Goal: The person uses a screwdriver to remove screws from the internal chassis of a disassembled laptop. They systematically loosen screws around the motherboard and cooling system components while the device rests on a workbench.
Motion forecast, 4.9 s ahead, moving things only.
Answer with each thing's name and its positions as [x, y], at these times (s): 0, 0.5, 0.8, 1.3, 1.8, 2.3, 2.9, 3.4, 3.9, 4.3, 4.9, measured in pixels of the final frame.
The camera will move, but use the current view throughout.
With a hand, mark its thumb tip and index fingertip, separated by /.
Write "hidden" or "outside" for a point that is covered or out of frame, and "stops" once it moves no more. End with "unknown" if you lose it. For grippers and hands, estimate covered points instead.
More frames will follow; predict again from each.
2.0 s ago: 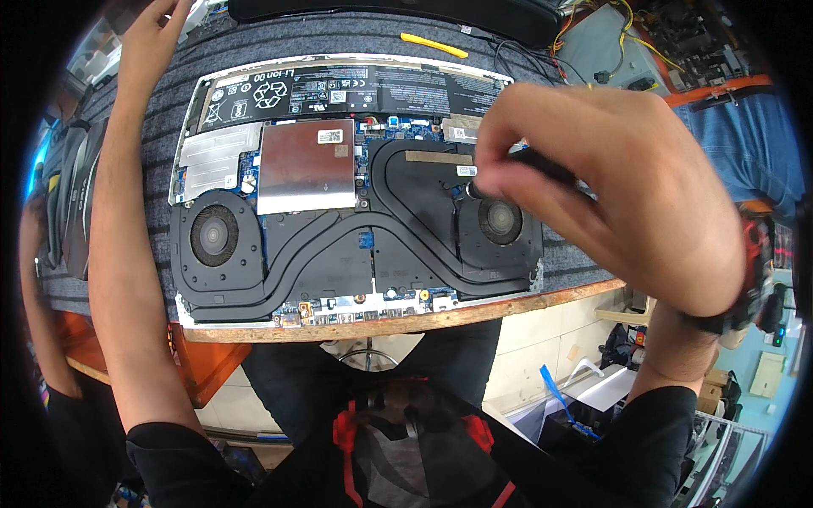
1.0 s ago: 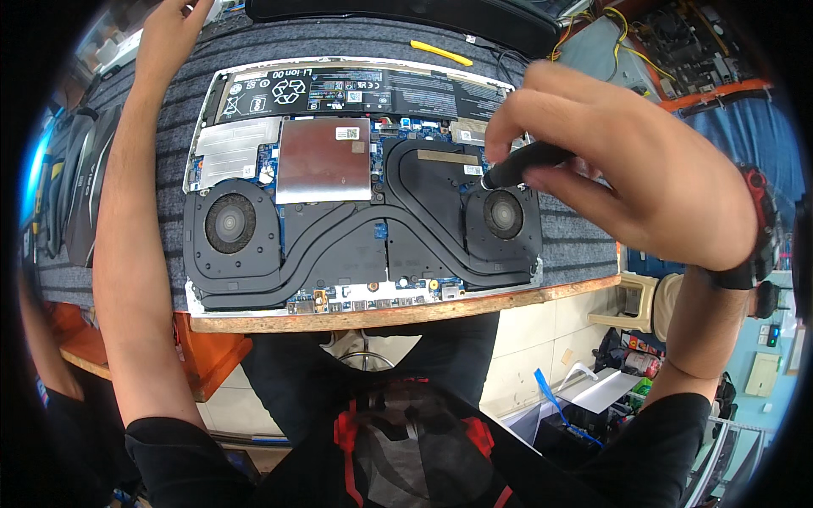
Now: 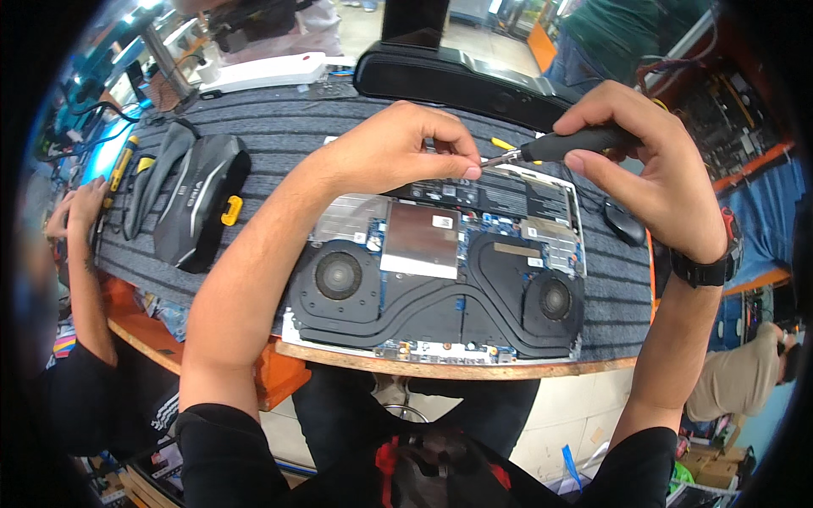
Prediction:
black-handled screwdriver: [561, 146] [589, 177] [589, 181] [592, 180] [603, 177] [615, 176] [611, 202] [604, 197] [601, 195] [581, 190] [572, 187]
left hand: [472, 178]/[468, 168] [311, 84]/[304, 83] [314, 94]/[307, 89] [312, 92]/[304, 88] [309, 75]/[298, 75] [292, 54]/[277, 58] [298, 55]/[281, 58] [301, 55]/[284, 57] stops
right hand: [583, 161]/[580, 132] [600, 191]/[602, 171] [599, 195]/[600, 175] [601, 195]/[602, 174] [609, 189]/[615, 160] [632, 182]/[653, 129] [605, 216]/[660, 154] [599, 211]/[657, 156] [594, 211]/[654, 149] [566, 212]/[617, 146] [559, 209]/[606, 143]

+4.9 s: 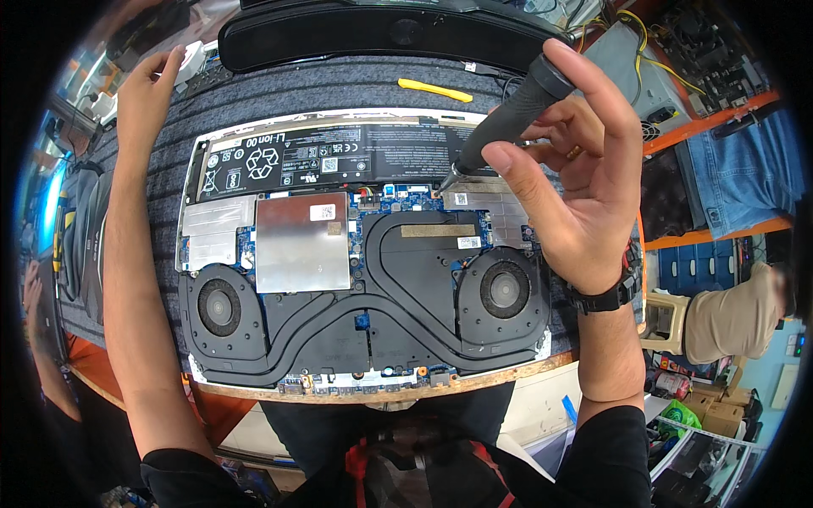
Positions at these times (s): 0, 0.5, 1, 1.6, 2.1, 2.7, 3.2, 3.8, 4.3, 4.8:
black-handled screwdriver: [503, 124] [493, 117] [483, 115] [482, 116] [484, 116] [487, 115] [487, 112] [487, 111] [490, 115] [494, 114]
right hand: [490, 161]/[552, 46] [456, 158]/[527, 39] [454, 153]/[503, 27] [450, 160]/[507, 32] [469, 151]/[515, 31] [472, 149]/[520, 27] stops

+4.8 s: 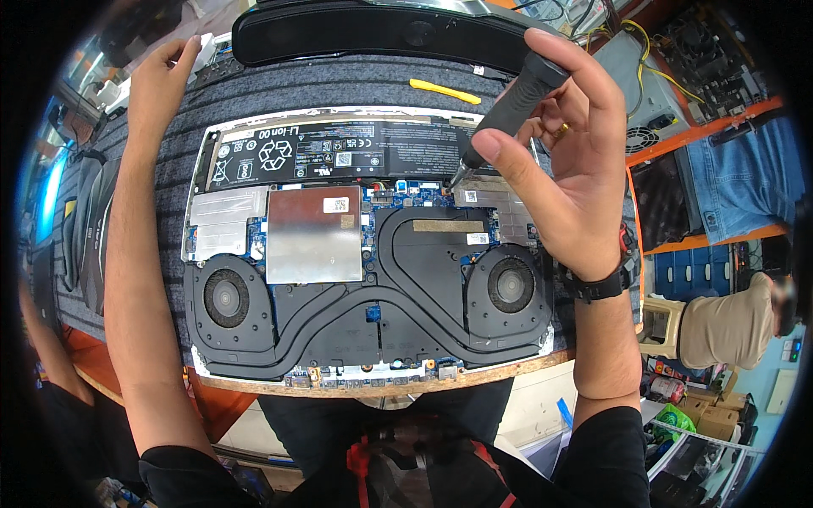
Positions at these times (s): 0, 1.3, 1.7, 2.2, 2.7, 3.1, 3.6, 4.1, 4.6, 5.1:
black-handled screwdriver: [507, 116] [531, 110] [522, 115] [651, 107] [625, 130] [621, 129] [622, 129] [622, 129] [621, 131] [602, 151]
tiny screw: hidden [443, 180] [398, 181] hidden hidden hidden hidden hidden hidden hidden
left hand: [197, 40]/[187, 44] [345, 128]/[357, 105] [383, 201]/[389, 172] [232, 47]/[235, 40] [179, 68]/[181, 58] [194, 84]/[197, 76] [186, 77]/[190, 69] [203, 78]/[207, 65] [200, 75]/[203, 66] [180, 62]/[181, 50]
right hand: [488, 145]/[537, 36] [527, 128]/[596, 24] [539, 146]/[639, 36] [642, 116]/[712, 93] [624, 142]/[668, 75] [622, 142]/[664, 80] unknown

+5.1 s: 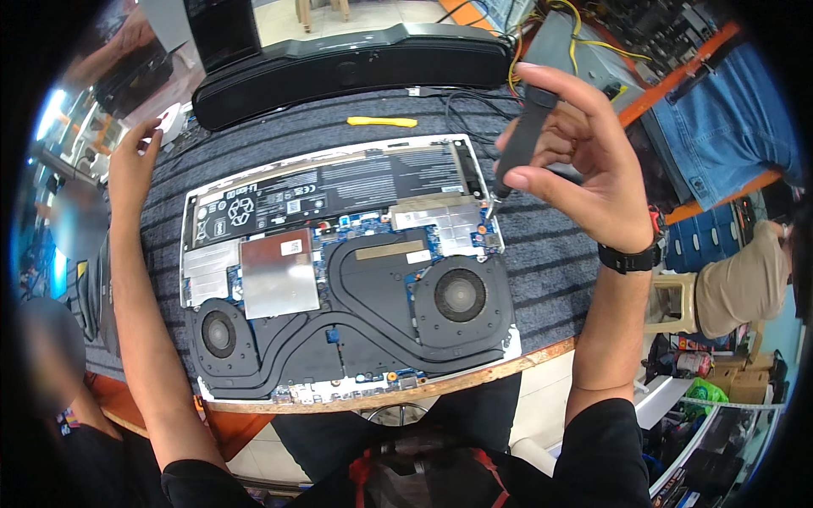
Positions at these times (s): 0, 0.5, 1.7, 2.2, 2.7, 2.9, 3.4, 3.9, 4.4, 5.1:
black-handled screwdriver: [520, 146] [511, 129] [513, 136] [511, 145] [512, 135] [511, 132] [517, 120] [513, 133] [515, 123] [518, 124]
right hand: [514, 183]/[521, 66] [508, 160]/[519, 60] [486, 167]/[514, 75] [491, 180]/[503, 87] [492, 151]/[499, 69] [502, 142]/[509, 60] [511, 136]/[510, 63] [505, 144]/[513, 73] [509, 137]/[507, 72] [508, 139]/[510, 65]

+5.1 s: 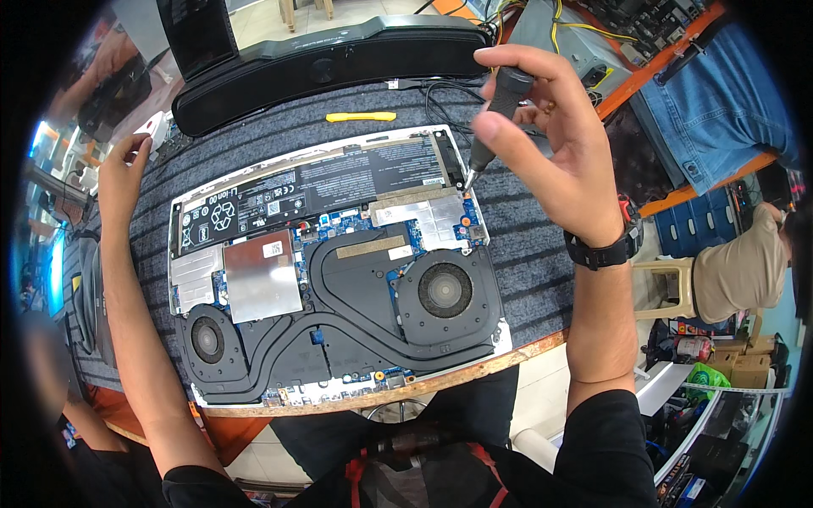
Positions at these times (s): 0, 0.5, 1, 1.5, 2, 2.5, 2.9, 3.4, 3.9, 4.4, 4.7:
black-handled screwdriver: [498, 109] [492, 111] [495, 113] [502, 108] [445, 137] [490, 115] [497, 114] [506, 112] [508, 159] [499, 198] [487, 227]
tiny screw: hidden hidden [464, 191] [388, 185] hidden hidden hidden hidden hidden hidden hidden
left hand: [146, 141]/[143, 138] [146, 140]/[144, 136] [146, 135]/[143, 129] [259, 204]/[262, 164] [238, 174]/[241, 161] [162, 149]/[160, 144] [162, 156]/[162, 150] [157, 158]/[156, 148] [151, 145]/[147, 137] stops
right hand: [489, 126]/[487, 49] [488, 126]/[491, 47] [486, 130]/[489, 46] [524, 105]/[577, 17] [462, 146]/[542, 45] [508, 123]/[571, 50] [518, 120]/[578, 49] [529, 115]/[586, 45] [479, 179]/[474, 158] [478, 226]/[488, 201] [477, 246]/[484, 219]

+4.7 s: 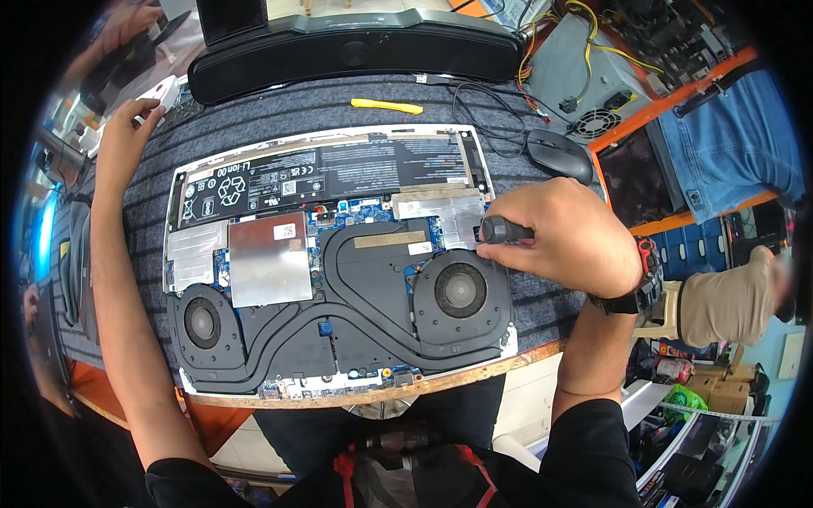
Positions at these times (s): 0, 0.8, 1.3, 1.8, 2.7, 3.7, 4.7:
black-handled screwdriver: [503, 231] [501, 233] [558, 193] [507, 196] [561, 148] [559, 142] [523, 128]
silver metal shield with tape strip: [448, 210] [448, 206] [485, 159] [445, 154] [177, 99] [155, 105] hidden
left hand: [157, 110]/[153, 104] [157, 109]/[154, 105] [158, 105]/[154, 102] [365, 171]/[395, 115] [148, 135]/[146, 110] [118, 147]/[111, 135] [183, 109]/[188, 91]
right hand: [492, 249]/[501, 223] [492, 250]/[498, 224] [522, 222]/[529, 197] [488, 220]/[494, 183] [519, 143]/[533, 119] [521, 142]/[530, 113] [536, 144]/[506, 88]

